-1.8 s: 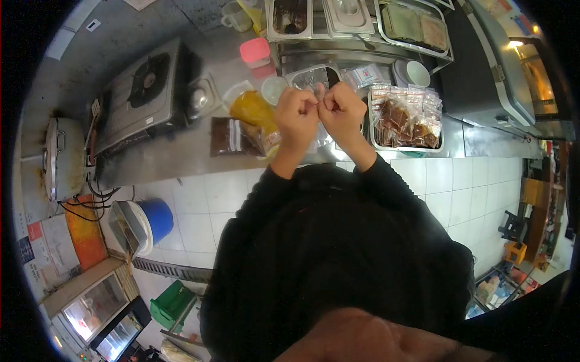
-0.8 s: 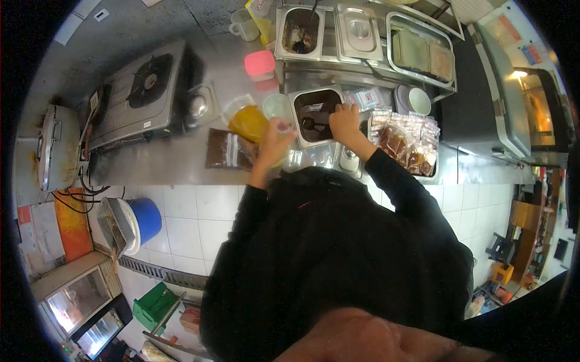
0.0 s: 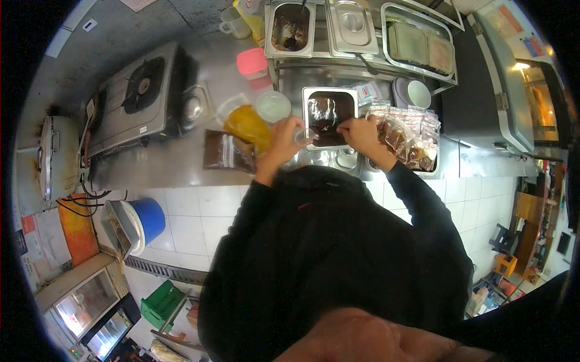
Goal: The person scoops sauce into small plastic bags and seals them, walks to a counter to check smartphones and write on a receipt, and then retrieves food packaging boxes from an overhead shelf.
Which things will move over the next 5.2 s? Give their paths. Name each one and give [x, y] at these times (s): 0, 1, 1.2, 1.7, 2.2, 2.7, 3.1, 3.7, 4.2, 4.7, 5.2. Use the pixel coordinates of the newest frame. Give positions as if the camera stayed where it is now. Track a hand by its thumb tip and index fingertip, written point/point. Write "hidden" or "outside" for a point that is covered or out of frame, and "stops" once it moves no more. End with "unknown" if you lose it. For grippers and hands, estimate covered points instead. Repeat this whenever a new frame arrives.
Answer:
small clear zip bag: [304, 137] [313, 104] [320, 104] [319, 103] [314, 113] [307, 112] [320, 127] [328, 118] [335, 123] [336, 118] [337, 133]
small black ladle: [330, 132] [349, 97] [350, 94] [347, 93] [350, 100] hidden hidden hidden hidden hidden hidden
steel pan of brown sauce: [330, 117] [320, 109] stops
left hand: [310, 141]/[301, 126] [320, 112]/[309, 96] [327, 109]/[316, 93] [326, 105]/[317, 91] [319, 112]/[314, 100] [323, 118]/[314, 106] [315, 120]/[317, 118] [314, 99]/[317, 101] [329, 103]/[324, 102] [324, 109]/[322, 111] [334, 123]/[328, 128]
right hand: [341, 131]/[343, 132] [374, 101]/[375, 98] [378, 101]/[377, 98] [383, 101]/[378, 95] [369, 113]/[367, 111] [328, 111]/[324, 111] [332, 122]/[330, 121] [335, 115]/[332, 112] [346, 113]/[342, 111] [357, 114]/[353, 114] [350, 128]/[347, 128]

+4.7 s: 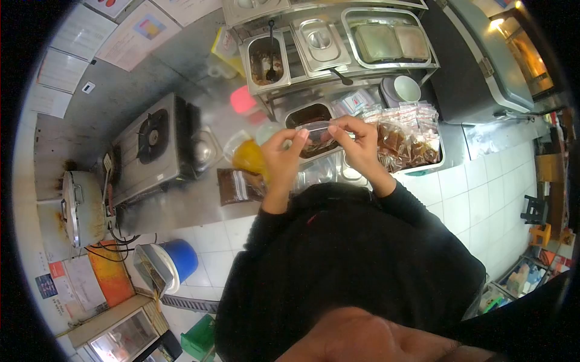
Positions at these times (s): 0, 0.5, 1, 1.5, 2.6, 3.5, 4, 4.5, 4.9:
small clear zip bag: [316, 138] [320, 151] [332, 169] hidden hidden hidden hidden hidden hidden
small clear zip bag: hidden hidden hidden hidden hidden [310, 180] [309, 166] [309, 152] [306, 156]
left hand: [304, 132]/[303, 134] [315, 143]/[312, 148] [320, 155]/[318, 147] [289, 179]/[284, 179] [239, 161]/[248, 159] [305, 180]/[302, 181] [297, 172]/[294, 174] [308, 155]/[302, 157] [291, 152]/[290, 156]
right hand: [333, 129]/[330, 130] [329, 143]/[328, 144] [335, 169]/[331, 160] [342, 160]/[349, 162] [337, 184]/[337, 182] [319, 190]/[318, 184] [321, 170]/[324, 167] [323, 146]/[324, 144] [308, 142]/[310, 151]

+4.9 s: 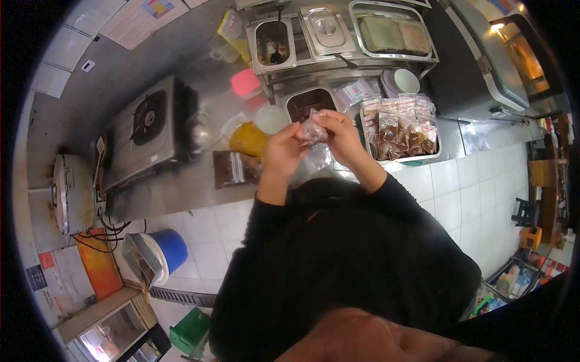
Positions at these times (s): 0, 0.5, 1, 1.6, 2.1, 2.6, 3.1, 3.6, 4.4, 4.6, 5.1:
small clear zip bag: [313, 130] [312, 105] [308, 114] [288, 135] [298, 142] [304, 140] [280, 135] [303, 109] [309, 105] [308, 104] [300, 111]
small black ladle: [322, 124] [322, 124] [322, 124] [322, 124] [325, 129] [328, 134] [338, 112] [334, 96] [330, 94] [328, 96] [332, 119]
steel pan of brown sauce: [313, 110] [313, 110] [313, 110] [314, 114] [321, 119] [323, 114] [312, 111] stops
left hand: [297, 125]/[296, 130] [310, 112]/[309, 116] [310, 118]/[305, 99] [298, 140]/[288, 129] [306, 148]/[299, 136] [309, 146]/[303, 133] [291, 137]/[280, 128] [314, 111]/[302, 101] [322, 106]/[307, 95] [320, 107]/[305, 97] [312, 113]/[299, 107]
right hand: [315, 116]/[317, 125] [314, 103]/[325, 113] [312, 111]/[327, 112] [332, 122]/[337, 115] [343, 106]/[344, 107] [341, 130]/[342, 129] [358, 113]/[358, 110] [363, 95]/[361, 91] [367, 93]/[358, 88] [362, 94]/[356, 90] [345, 116]/[343, 112]

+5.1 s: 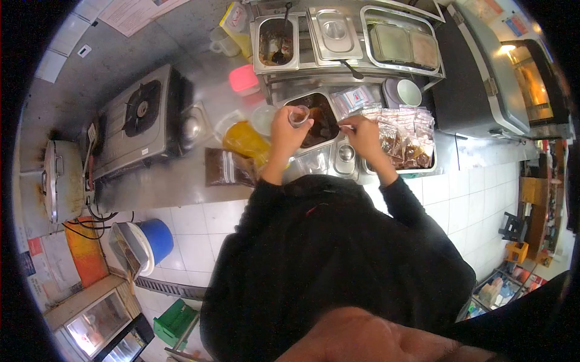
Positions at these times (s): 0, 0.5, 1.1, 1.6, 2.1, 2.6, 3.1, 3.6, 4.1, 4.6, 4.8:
small clear zip bag: [298, 117] [314, 126] [311, 129] [316, 121] [315, 129] [317, 138] [321, 151] [397, 134] hidden hidden hidden
small clear zip bag: hidden hidden hidden hidden hidden hidden hidden hidden [289, 169] [277, 165] [288, 165]
small black ladle: [330, 126] hidden hidden hidden hidden hidden hidden [318, 138] stops
left hand: [311, 120]/[298, 113] [306, 129]/[307, 120] [298, 120]/[294, 125] [304, 112]/[302, 114] [303, 119]/[302, 122] [312, 131]/[307, 138] [303, 139]/[300, 147] [300, 169]/[292, 170] [290, 165]/[287, 164] [279, 167]/[270, 155] [293, 171]/[283, 158]
right hand: [344, 126]/[343, 122] [324, 121]/[320, 120] [321, 130]/[321, 121] [331, 118]/[329, 115] [327, 124]/[326, 128] [328, 134]/[323, 135] [338, 145]/[334, 150] [396, 135]/[408, 126] [371, 138]/[379, 125] [301, 166]/[302, 160] [294, 172]/[294, 168]

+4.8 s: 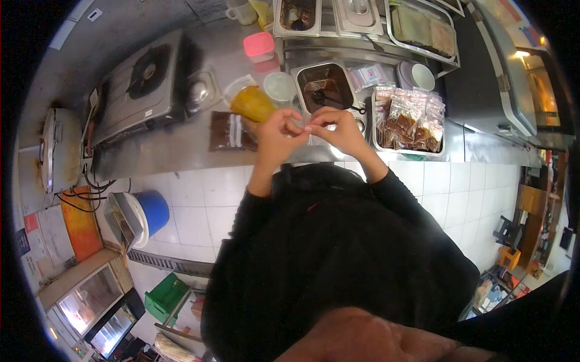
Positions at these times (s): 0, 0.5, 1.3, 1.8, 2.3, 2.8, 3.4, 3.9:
small clear zip bag: [304, 125] [321, 123] [328, 124] [318, 99] [321, 115] [324, 94] [313, 99] [295, 111]
left hand: [307, 132]/[298, 118] [319, 140]/[313, 126] [319, 125]/[312, 128] [317, 113]/[312, 111] [315, 119]/[310, 112] [313, 100]/[315, 99] [319, 106]/[312, 88] [305, 118]/[298, 107]
right hand: [309, 132]/[310, 128] [318, 132]/[320, 128] [330, 118]/[332, 115] [334, 105]/[333, 103] [329, 116]/[335, 119] [332, 104]/[340, 109] [320, 94]/[331, 98] [341, 85]/[342, 83]

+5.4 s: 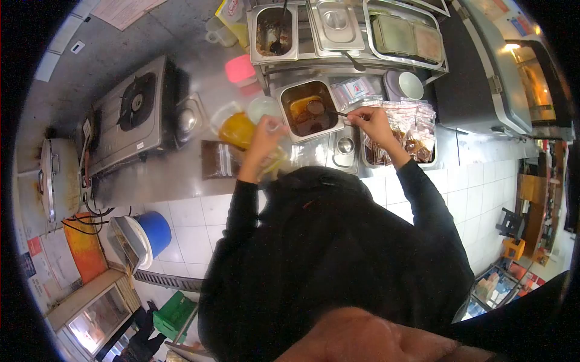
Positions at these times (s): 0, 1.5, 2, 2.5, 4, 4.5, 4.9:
small clear zip bag: [274, 128] [304, 104] [293, 111] [308, 120] [317, 113] [316, 122] [316, 130]
left hand: [288, 128]/[279, 124] [315, 106]/[304, 93] [299, 113]/[289, 103] [312, 124]/[309, 104] [309, 109]/[305, 110] [309, 115]/[306, 119] [304, 118]/[298, 126]
right hand: [351, 118]/[351, 116] [362, 103]/[359, 101] [346, 115]/[345, 112] [321, 119]/[319, 116] [328, 114]/[325, 112] [329, 117]/[327, 121] [335, 122]/[330, 127]

